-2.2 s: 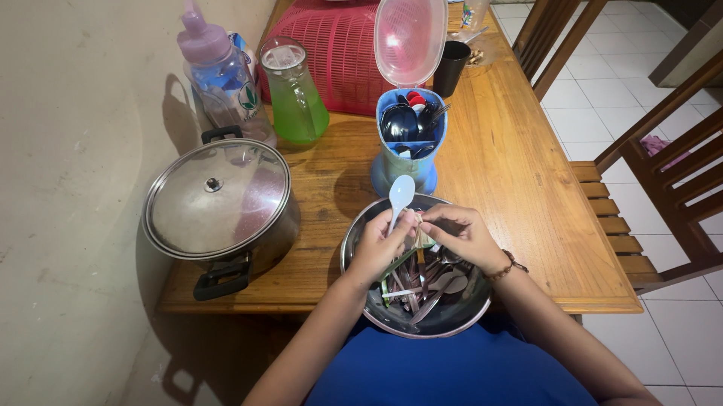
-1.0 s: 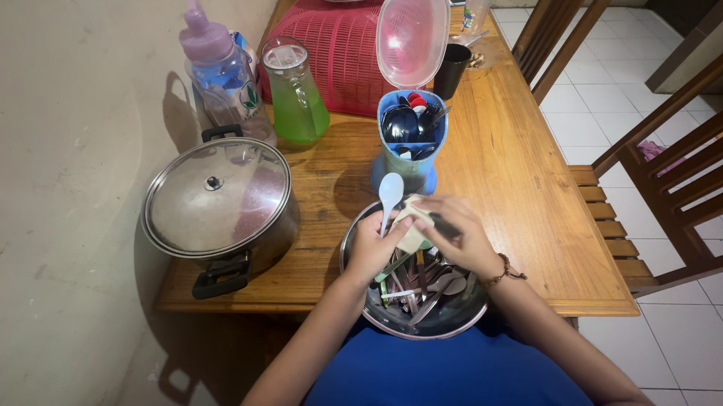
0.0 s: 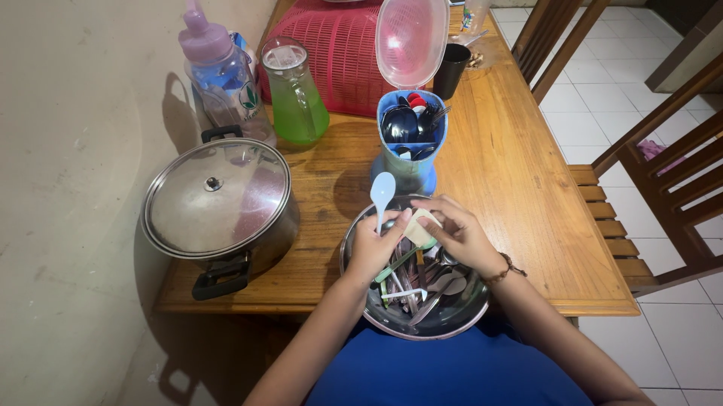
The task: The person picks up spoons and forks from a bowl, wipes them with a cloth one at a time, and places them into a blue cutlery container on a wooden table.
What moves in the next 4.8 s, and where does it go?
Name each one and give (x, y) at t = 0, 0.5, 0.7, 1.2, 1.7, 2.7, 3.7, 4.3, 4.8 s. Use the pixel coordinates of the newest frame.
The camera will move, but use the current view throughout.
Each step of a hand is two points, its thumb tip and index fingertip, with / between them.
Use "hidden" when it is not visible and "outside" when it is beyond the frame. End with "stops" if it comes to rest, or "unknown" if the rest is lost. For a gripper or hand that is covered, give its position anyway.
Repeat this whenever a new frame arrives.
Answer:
pale blue plastic spoon: (381, 202) (399, 211) (412, 222) (404, 221) (409, 225) (412, 229) (409, 214) (414, 210) (413, 216)
small cream cloth: (421, 227) (450, 205) (441, 202) (415, 211) (424, 215) (426, 219) (431, 201) (421, 215) (424, 216)
left hand: (410, 213)/(407, 215) (398, 215)/(400, 212) (414, 231)/(419, 225) (408, 228)/(411, 213) (413, 230)/(415, 215) (417, 232)/(416, 216) (406, 220)/(408, 204) (407, 224)/(411, 209) (409, 224)/(414, 209)
right hand: (423, 223)/(414, 205) (440, 205)/(452, 200) (443, 210)/(444, 204) (424, 227)/(407, 212) (425, 226)/(419, 221) (426, 230)/(420, 223) (438, 216)/(432, 209) (427, 224)/(415, 221) (430, 227)/(418, 220)

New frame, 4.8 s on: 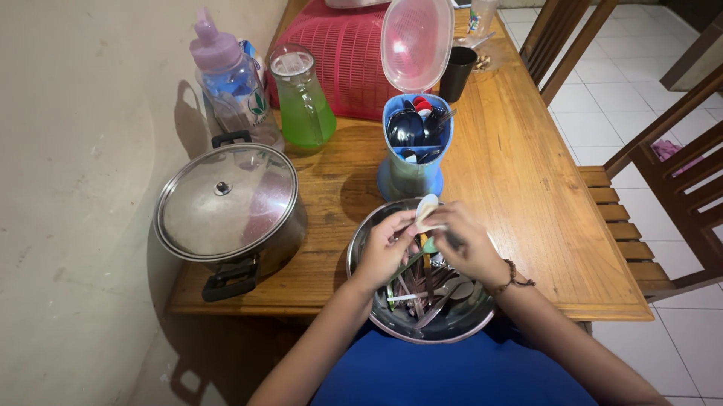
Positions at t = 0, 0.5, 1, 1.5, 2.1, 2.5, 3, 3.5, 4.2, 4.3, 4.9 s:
small cream cloth: (429, 220) (436, 204) (434, 211) (437, 211) (431, 217) (434, 206) (433, 215) (432, 220) (436, 212) stops
left hand: (415, 228)/(419, 212) (417, 232)/(419, 210) (419, 229)/(421, 211) (421, 233)/(424, 216) (419, 229)/(417, 211) (419, 229)/(418, 212) (417, 227)/(416, 209) (419, 230)/(418, 211) (419, 232)/(418, 214) (421, 233)/(419, 215) (425, 240)/(424, 224)
right hand: (435, 230)/(423, 223) (440, 218)/(433, 209) (432, 225)/(421, 211) (437, 224)/(428, 210) (431, 229)/(420, 219) (442, 223)/(430, 213) (437, 227)/(423, 216) (431, 230)/(422, 221) (437, 226)/(427, 215) stops

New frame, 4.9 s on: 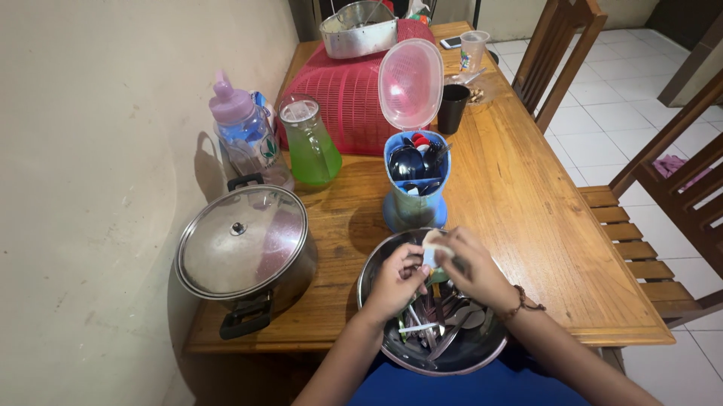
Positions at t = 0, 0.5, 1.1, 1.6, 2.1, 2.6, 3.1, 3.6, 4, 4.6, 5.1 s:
pale blue plastic spoon: (427, 261) (428, 256) (425, 254) (417, 263) (420, 266) (430, 254) (427, 257) (422, 252) (422, 253) (418, 264) (396, 231)
small cream cloth: (436, 241) (440, 237) (442, 240) (434, 248) (440, 249) (452, 229) (433, 236) (435, 235) (435, 244) (446, 242) (438, 254)
left hand: (429, 269)/(426, 252) (428, 265)/(426, 249) (424, 261)/(421, 243) (418, 256)/(420, 239) (420, 258)/(423, 242) (428, 263)/(434, 248) (430, 267)/(425, 247) (425, 261)/(419, 242) (425, 262)/(420, 243) (415, 258)/(428, 245) (413, 254)/(413, 249)
right hand: (438, 255)/(429, 246) (443, 247)/(437, 238) (444, 253)/(437, 246) (438, 259)/(428, 254) (439, 259)/(432, 251) (450, 240)/(450, 232) (438, 252)/(432, 241) (440, 249)/(436, 239) (435, 260)/(430, 249) (440, 251)/(438, 243) (431, 260)/(424, 251)

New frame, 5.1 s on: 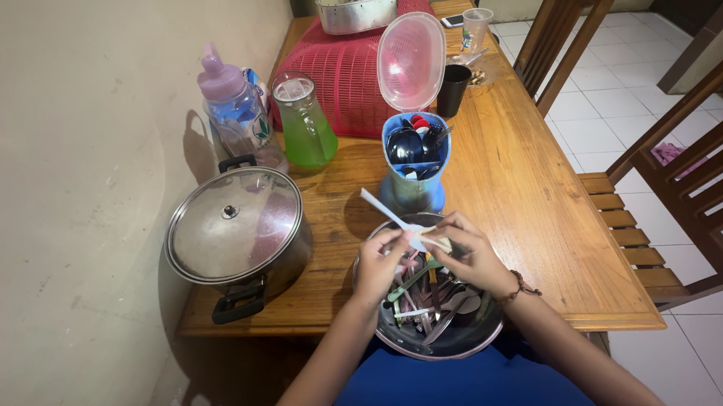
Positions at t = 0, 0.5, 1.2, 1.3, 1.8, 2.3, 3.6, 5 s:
pale blue plastic spoon: (394, 218) (423, 228) (422, 233) (424, 235) (426, 232) (418, 235) (423, 237) (426, 239)
small cream cloth: (436, 241) (422, 225) (445, 205) (437, 217) (447, 209) (431, 219) (435, 218) (451, 211)
right hand: (429, 248)/(422, 238) (427, 243)/(415, 235) (449, 222)/(439, 206) (439, 234)/(429, 221) (451, 223)/(442, 209) (436, 233)/(422, 219) (443, 235)/(430, 224) (455, 220)/(451, 213)

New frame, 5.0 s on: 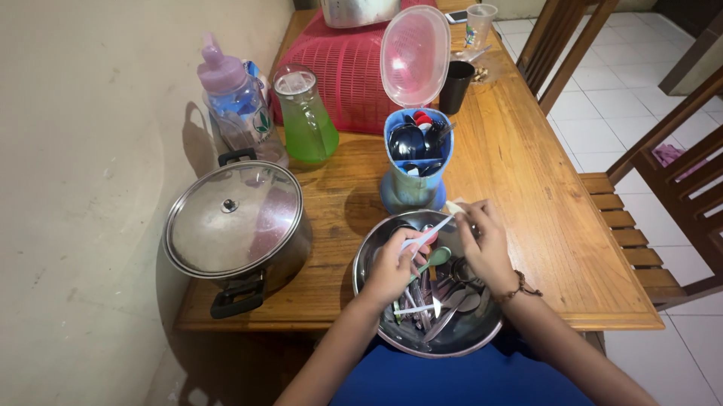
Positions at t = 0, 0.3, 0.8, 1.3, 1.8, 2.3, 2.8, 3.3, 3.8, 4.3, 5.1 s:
small cream cloth: (454, 208) (442, 215) (451, 207) (424, 224) (461, 203) (439, 212) (425, 224) (430, 228) (449, 210) (425, 229) (438, 216)
left hand: (415, 244)/(424, 238) (414, 244)/(421, 237) (416, 244)/(423, 237) (414, 244)/(419, 237) (424, 254)/(425, 250) (433, 256)/(430, 244) (430, 249)/(421, 232) (431, 254)/(421, 233) (429, 249)/(427, 237) (424, 248)/(421, 233) (422, 248)/(424, 240)
right hand: (458, 217)/(454, 209) (445, 228)/(440, 229) (452, 220)/(446, 213) (430, 240)/(417, 224) (462, 214)/(458, 200) (444, 226)/(434, 212) (432, 238)/(419, 230) (437, 241)/(424, 237) (457, 224)/(444, 218) (434, 243)/(421, 244) (437, 227)/(434, 215)

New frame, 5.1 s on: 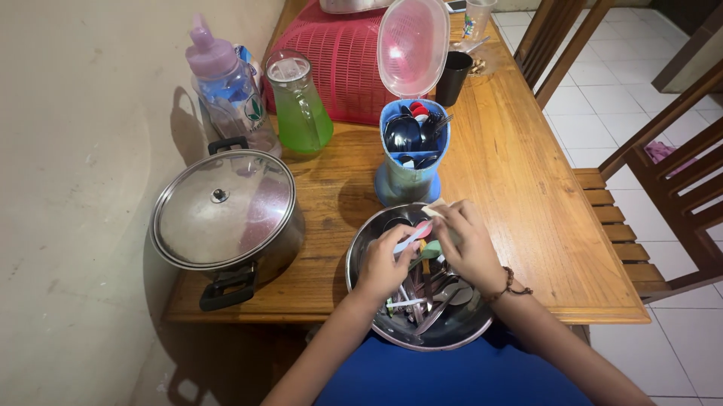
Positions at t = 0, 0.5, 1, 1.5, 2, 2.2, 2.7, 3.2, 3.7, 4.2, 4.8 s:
pale blue plastic spoon: (418, 232) (417, 227) (414, 230) (414, 231) (416, 234) (414, 235) (416, 237) (413, 233) (415, 236) (407, 231) (413, 211)
small cream cloth: (434, 210) (423, 215) (437, 205) (424, 215) (430, 209) (419, 225) (436, 206) (424, 218) (436, 205) (428, 213) (457, 200)
left hand: (417, 242)/(419, 234) (414, 243)/(415, 230) (415, 243)/(413, 230) (406, 233)/(415, 228) (414, 240)/(424, 232) (420, 241)/(425, 232) (428, 252)/(424, 235) (426, 247)/(421, 232) (429, 251)/(424, 236) (404, 232)/(414, 234) (401, 232)/(412, 226)
right hand: (433, 221)/(430, 209) (424, 231)/(415, 218) (437, 217)/(436, 209) (430, 231)/(421, 222) (432, 224)/(430, 214) (419, 237)/(410, 225) (438, 218)/(432, 205) (427, 233)/(416, 219) (440, 218)/(432, 203) (433, 233)/(430, 221) (456, 211)/(458, 204)

